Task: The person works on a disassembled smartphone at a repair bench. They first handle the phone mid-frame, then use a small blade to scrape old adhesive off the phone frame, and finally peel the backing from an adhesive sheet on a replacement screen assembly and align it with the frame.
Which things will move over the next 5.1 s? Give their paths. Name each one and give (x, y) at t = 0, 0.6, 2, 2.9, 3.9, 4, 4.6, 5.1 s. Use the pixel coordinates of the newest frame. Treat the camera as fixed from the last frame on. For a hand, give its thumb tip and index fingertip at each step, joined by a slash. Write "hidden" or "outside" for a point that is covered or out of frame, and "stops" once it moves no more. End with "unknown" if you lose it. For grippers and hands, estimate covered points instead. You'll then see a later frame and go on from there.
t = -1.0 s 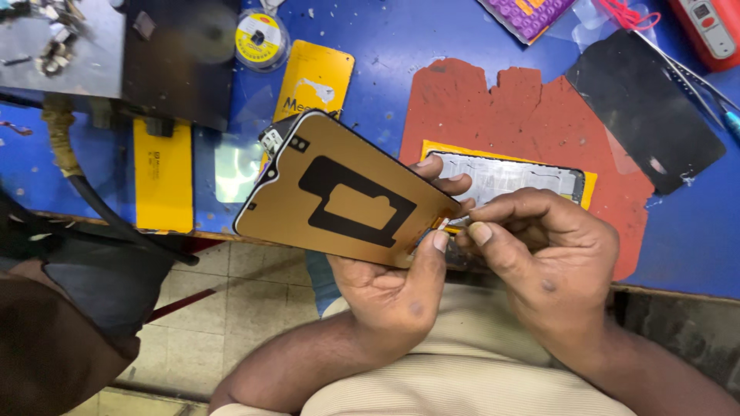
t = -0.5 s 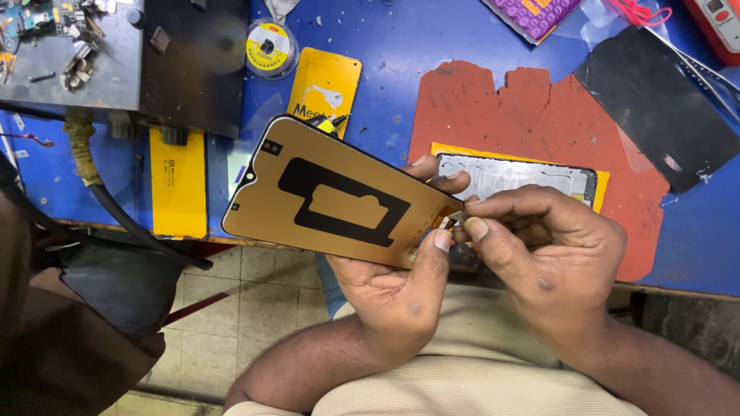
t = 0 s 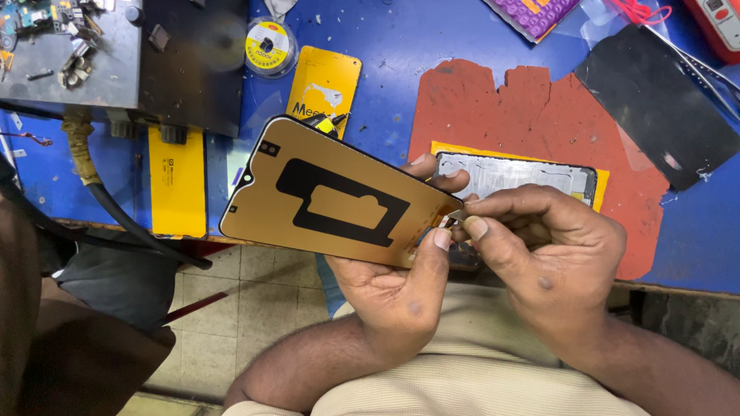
gold-backed replacement screen: (338, 196) (335, 196) (337, 197) (344, 199) (353, 193) (358, 193) (371, 176) (362, 165)
small adhesive backing strip: (454, 218) (453, 218) (450, 220) (452, 219) (454, 222) (456, 222) (456, 229) (545, 243)
left hand: (440, 233)/(410, 183) (441, 232)/(408, 183) (437, 225)/(416, 181) (441, 230)/(423, 187) (443, 229)/(430, 186) (445, 229)/(433, 187) (437, 243)/(445, 188) (419, 229)/(430, 169)
right hand: (482, 225)/(482, 207) (480, 225)/(480, 207) (477, 233)/(475, 220) (480, 229)/(480, 206) (481, 229)/(479, 213) (482, 230)/(481, 213) (467, 233)/(485, 217) (548, 234)/(568, 227)

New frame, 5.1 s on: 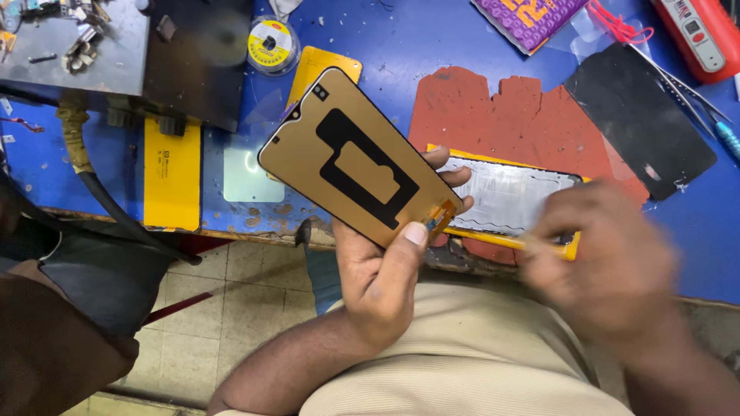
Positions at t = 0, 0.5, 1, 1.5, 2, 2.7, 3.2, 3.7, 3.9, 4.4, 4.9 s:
gold-backed replacement screen: (360, 163) (420, 155) (526, 198) (536, 223) outside (661, 184) (570, 173) (618, 150) (732, 107) outside (665, 114)
black and silver phone frame: (506, 200) (506, 200) (506, 200) (506, 200) (506, 200) (520, 198) (518, 186) (496, 188) (528, 218) (587, 279) (504, 182)
left hand: (413, 226)/(425, 168) (430, 203)/(450, 156) (517, 253)/(545, 184) (511, 257)/(527, 195) (468, 244)/(460, 131) (486, 253)/(460, 118) (489, 229)/(429, 89) (485, 226)/(424, 91) (514, 274)/(475, 107) (545, 322)/(579, 180) (488, 231)/(386, 56)

